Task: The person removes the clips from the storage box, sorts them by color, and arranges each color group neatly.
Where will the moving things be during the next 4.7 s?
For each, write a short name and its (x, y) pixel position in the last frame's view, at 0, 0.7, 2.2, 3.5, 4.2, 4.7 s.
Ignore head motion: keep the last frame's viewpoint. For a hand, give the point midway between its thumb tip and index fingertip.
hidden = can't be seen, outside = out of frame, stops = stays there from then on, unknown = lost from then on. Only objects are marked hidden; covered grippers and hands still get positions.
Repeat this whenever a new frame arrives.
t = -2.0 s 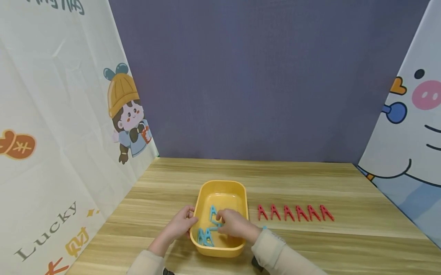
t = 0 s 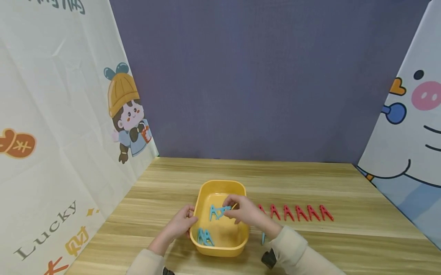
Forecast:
blue clothespin: (224, 210) (232, 205) (257, 201) (271, 204) (277, 211) (280, 217)
right hand: (225, 212) (235, 205) (257, 198) (271, 201) (277, 208) (279, 214)

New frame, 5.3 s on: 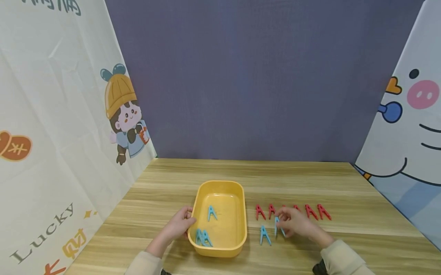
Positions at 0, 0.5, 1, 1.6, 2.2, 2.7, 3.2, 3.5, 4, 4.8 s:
right hand: (278, 223) (278, 229) (278, 232) (277, 222) (267, 208) (257, 201) (247, 200) (240, 201) (230, 205) (220, 214)

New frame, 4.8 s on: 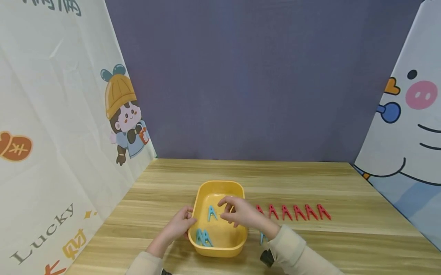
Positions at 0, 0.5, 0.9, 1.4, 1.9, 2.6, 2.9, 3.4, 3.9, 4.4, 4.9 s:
blue clothespin: (206, 238) (206, 238) (206, 238) (206, 238) (207, 238) (206, 237) (203, 237) (204, 232) (208, 223) (218, 213) (225, 211)
right hand: (220, 214) (216, 222) (213, 227) (209, 235) (212, 245) (213, 246) (209, 244) (208, 235) (212, 224) (220, 217) (228, 215)

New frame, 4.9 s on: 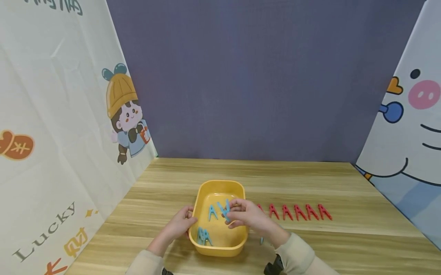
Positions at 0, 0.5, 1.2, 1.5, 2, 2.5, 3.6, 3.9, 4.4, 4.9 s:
blue clothespin: (225, 210) (237, 205) (248, 200) (255, 198) (263, 200) (269, 203) (281, 206) (283, 207) (286, 209) (288, 212)
right hand: (228, 215) (239, 207) (252, 207) (259, 204) (267, 202) (271, 201) (281, 202) (285, 203) (288, 205) (291, 207)

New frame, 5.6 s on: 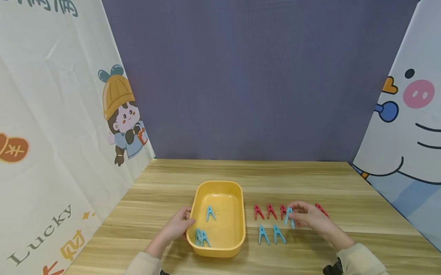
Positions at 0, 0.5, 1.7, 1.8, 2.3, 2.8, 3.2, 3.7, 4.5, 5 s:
blue clothespin: (289, 216) (291, 219) (291, 229) (291, 230) stops
right hand: (291, 213) (292, 216) (291, 226) (291, 227) (291, 229) (293, 227) (290, 217) (279, 207) (258, 197) (245, 197)

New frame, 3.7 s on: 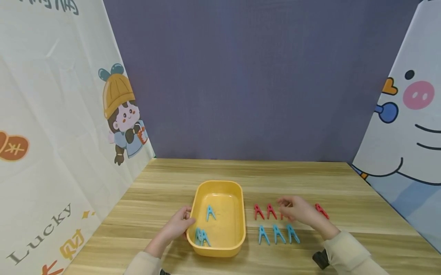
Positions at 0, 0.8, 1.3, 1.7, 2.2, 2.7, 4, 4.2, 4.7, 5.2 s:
right hand: (279, 207) (259, 197) (246, 197) (237, 199) (230, 202) (223, 206) (207, 225) (206, 228) (203, 233) (204, 238)

